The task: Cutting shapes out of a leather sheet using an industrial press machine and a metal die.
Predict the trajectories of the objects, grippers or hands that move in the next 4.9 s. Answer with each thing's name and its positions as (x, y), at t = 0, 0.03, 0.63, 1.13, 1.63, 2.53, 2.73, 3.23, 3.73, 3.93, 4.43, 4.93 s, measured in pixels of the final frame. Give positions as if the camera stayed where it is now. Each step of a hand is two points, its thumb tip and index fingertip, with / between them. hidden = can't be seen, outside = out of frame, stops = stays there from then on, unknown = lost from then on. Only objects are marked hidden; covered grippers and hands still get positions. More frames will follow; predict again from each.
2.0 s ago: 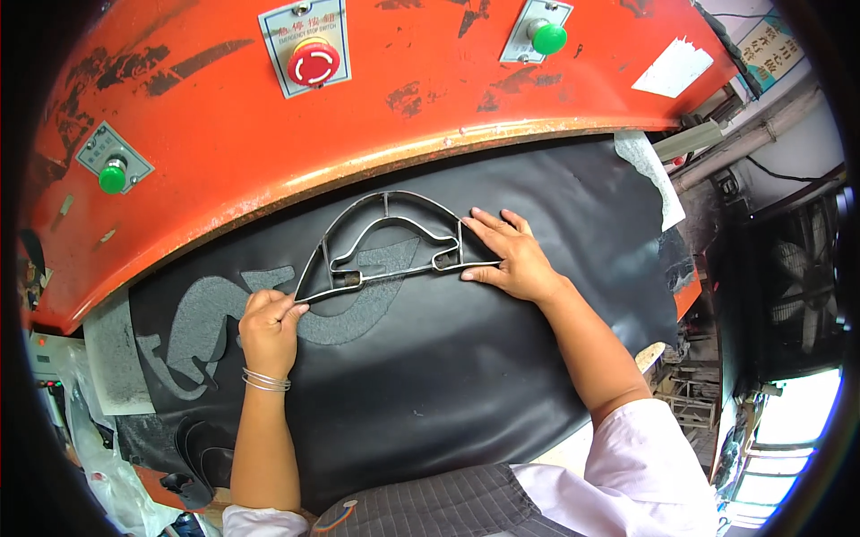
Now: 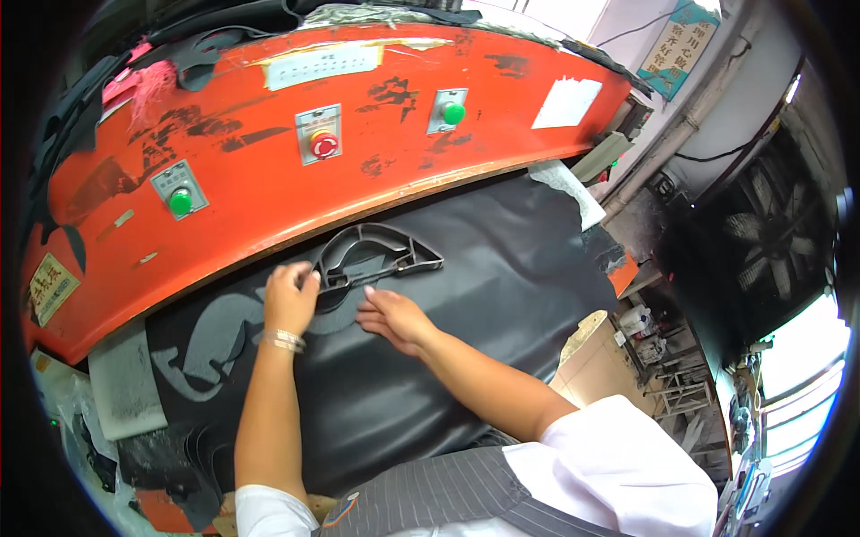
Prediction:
curved metal cutting die: (374, 256) (373, 257) (418, 225) (461, 233) (468, 234) (461, 214) (461, 214) (461, 214) (461, 214) (461, 214) (460, 222) (509, 184)
large black leather sheet: (390, 369) (390, 369) (390, 369) (390, 369) (390, 369) (390, 369) (390, 369) (391, 309) (430, 297) (492, 290) stops
left hand: (317, 279)/(309, 274) (313, 263)/(304, 256) (456, 316)/(397, 264) (444, 272)/(424, 247) (445, 272)/(427, 250) (246, 259)/(252, 257) (149, 255)/(163, 254) (473, 343)/(465, 340) (476, 365)/(467, 366) (478, 343)/(474, 346) (470, 288)/(457, 273) (474, 290)/(462, 276)
right hand: (361, 297)/(357, 301) (361, 283)/(356, 291) (446, 223)/(426, 218) (461, 213)/(453, 211) (498, 269)/(500, 223) (504, 203)/(512, 160) (476, 139)/(489, 126) (508, 344)/(496, 315) (517, 363)/(504, 342) (488, 302)/(474, 267) (429, 270)/(422, 271) (528, 146)/(524, 139)

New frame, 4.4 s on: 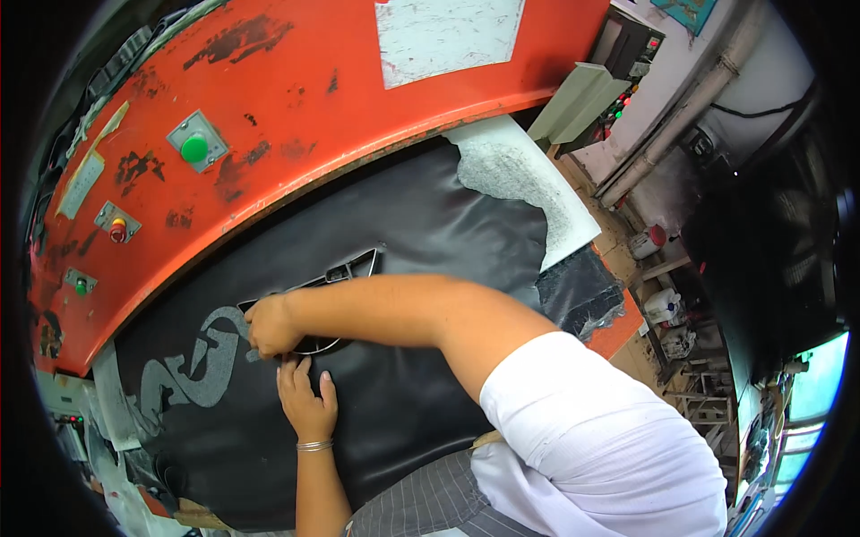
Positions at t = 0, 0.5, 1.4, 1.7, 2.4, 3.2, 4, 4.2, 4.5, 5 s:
curved metal cutting die: (327, 282) (330, 258) (366, 256) (361, 250) (363, 238) (355, 234) (360, 228) (361, 228) (363, 226) (331, 271)
left hand: (324, 377)/(306, 360) (329, 378)/(312, 363) (305, 325)/(296, 310) (300, 313)/(293, 304) (294, 310)/(288, 305) (294, 316)/(288, 311) (294, 317)/(290, 312) (296, 320)/(292, 312) (291, 316)/(286, 313) (303, 316)/(294, 314)
right hand: (278, 354)/(277, 351) (333, 196)/(310, 193) (406, 223)/(408, 219) (434, 264)/(429, 219) (430, 244)/(426, 210) (431, 245)/(427, 211) (435, 246)/(426, 209) (435, 243)/(426, 208) (430, 243)/(425, 209) (310, 248)/(303, 248)

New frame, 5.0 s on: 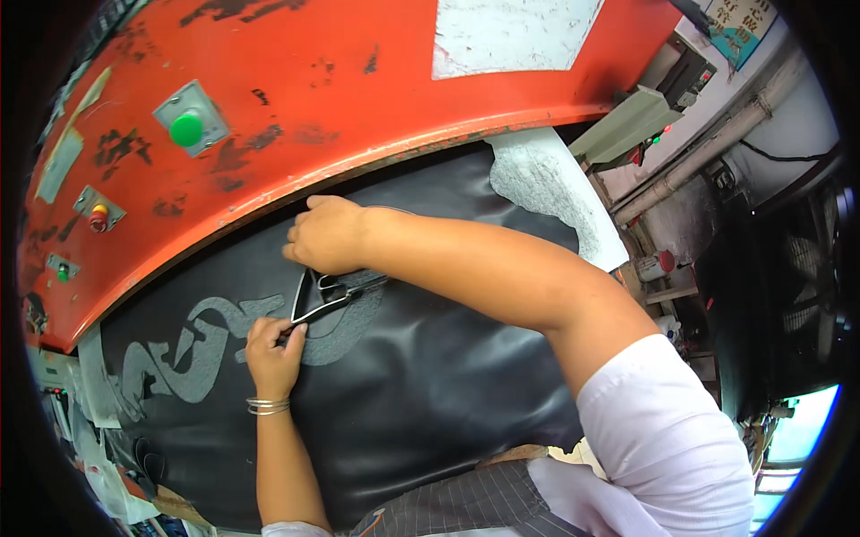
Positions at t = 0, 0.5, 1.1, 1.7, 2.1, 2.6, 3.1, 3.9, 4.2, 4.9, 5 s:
curved metal cutting die: (336, 286) (437, 220) (477, 276) (471, 270) (472, 266) (448, 221) (448, 221) (448, 221) (448, 221) (519, 265) (620, 247)
large black leather sheet: (363, 376) (363, 376) (363, 376) (363, 376) (363, 376) (363, 376) (363, 376) (308, 330) (320, 353) (327, 378) (327, 378)
left hand: (301, 330)/(291, 327) (315, 334)/(305, 322) (405, 327)/(377, 283) (398, 306)/(355, 257) (399, 312)/(369, 263) (314, 337)/(274, 293) unknown
right hand: (314, 257)/(305, 255) (465, 139)/(455, 113) (539, 263)/(538, 257) (506, 313)/(517, 260) (508, 309)/(523, 263) (510, 307)/(534, 256) (163, 288)/(162, 245) (400, 422)/(392, 402) (429, 461)/(421, 436) (555, 321)/(561, 297) (637, 313)/(636, 287)

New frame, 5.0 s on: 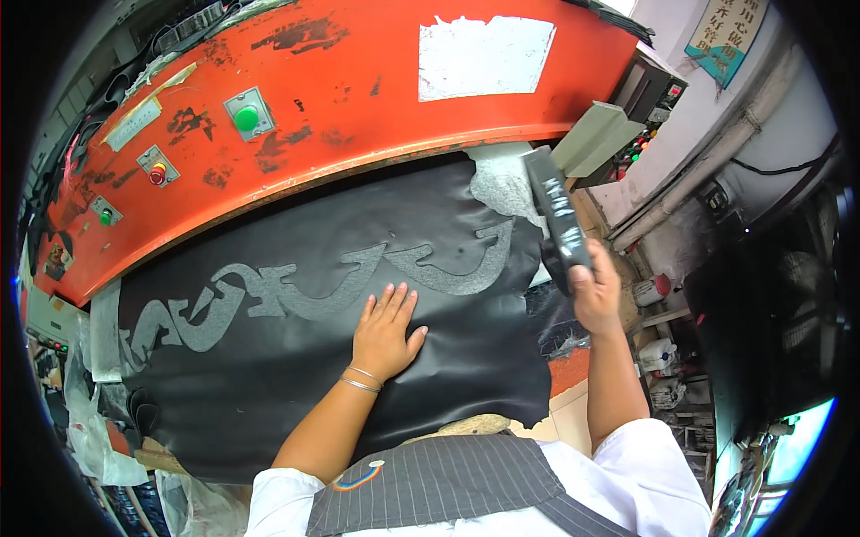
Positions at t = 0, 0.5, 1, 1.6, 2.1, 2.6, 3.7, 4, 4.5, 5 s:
curved metal cutting die: (558, 217) (488, 334) (444, 452) (438, 451) (453, 413) (470, 211) (403, 216) (401, 218) (417, 222) (321, 196)
curved black leather cutouts: hidden hidden hidden (351, 505) (224, 534) (108, 472) (144, 344) stops
left hand: (422, 330)/(412, 294) (518, 378)/(500, 344) (394, 421)/(418, 385) (389, 401)/(395, 413) (238, 426)/(274, 451) (104, 482)/(107, 469) (359, 238)/(334, 207) (359, 243)/(333, 209) (244, 384)/(204, 364) (151, 427)/(126, 432)
right hand: (570, 266)/(570, 247) (484, 415)/(489, 386) (419, 434)/(391, 433) (439, 435)/(419, 434) (535, 367)/(508, 351) (509, 235)/(530, 243) (453, 258)/(461, 219) (447, 263)/(455, 212) (453, 256)/(455, 206) (348, 271)/(334, 200)

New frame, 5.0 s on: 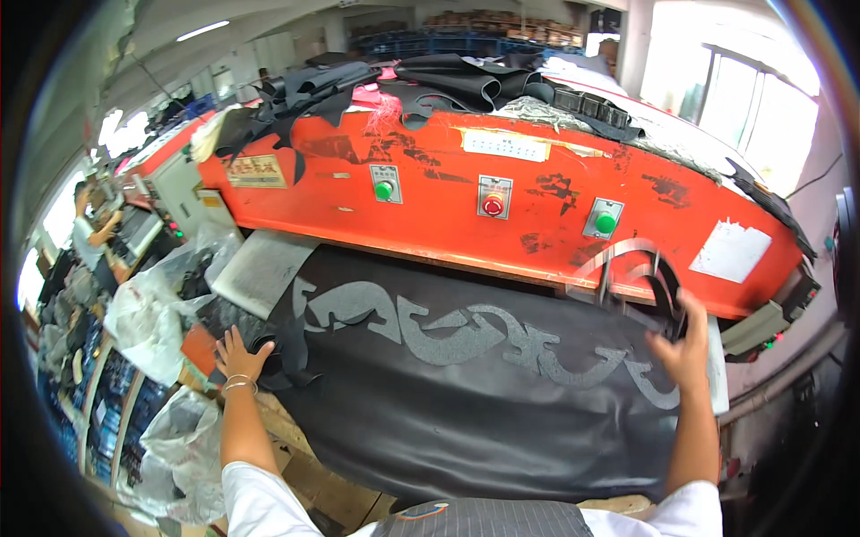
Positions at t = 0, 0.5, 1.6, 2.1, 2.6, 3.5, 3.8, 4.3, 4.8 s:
curved metal cutting die: (634, 285) (481, 50) hidden hidden hidden hidden hidden hidden hidden
large black leather sheet: (470, 383) (470, 383) (470, 383) (470, 383) (481, 390) (472, 422) (500, 409) (513, 408) (443, 416)
stack of cut black leather pieces: (282, 352) (291, 361) (215, 497) hidden hidden hidden hidden hidden hidden
curved black leather cutouts: (282, 352) (278, 359) (206, 502) hidden hidden hidden hidden hidden hidden
left hand: (272, 347)/(230, 327) (310, 386)/(291, 356) (202, 490)/(206, 488) unknown
right hand: (654, 338)/(681, 295) (503, 67)/(542, 44) (436, 356)/(441, 327) (450, 355)/(464, 326) (401, 369)/(426, 345) (498, 383)/(508, 371) (633, 376)/(648, 371) (674, 352)/(688, 348) (675, 464)/(675, 464)

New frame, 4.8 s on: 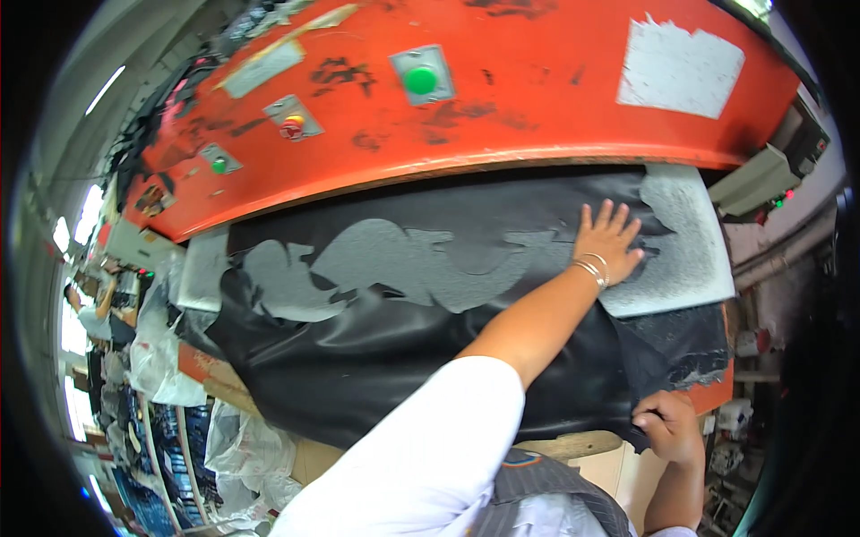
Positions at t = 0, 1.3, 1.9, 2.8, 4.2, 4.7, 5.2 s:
large black leather sheet: (410, 349) (286, 344) (305, 352) (344, 362) (355, 356) (309, 402) (162, 273)
left hand: (638, 256)/(635, 223) (237, 302)/(238, 311) (226, 349)/(222, 329) (262, 338)/(253, 315) (282, 279)/(278, 255) (287, 284)/(285, 261) (255, 297)/(252, 278)
right hand: (639, 413)/(640, 412) (231, 260)/(237, 245) (233, 274)/(241, 250) (463, 346)/(436, 349) (355, 374)/(372, 327) (308, 441)/(299, 387) (134, 245)/(134, 210)

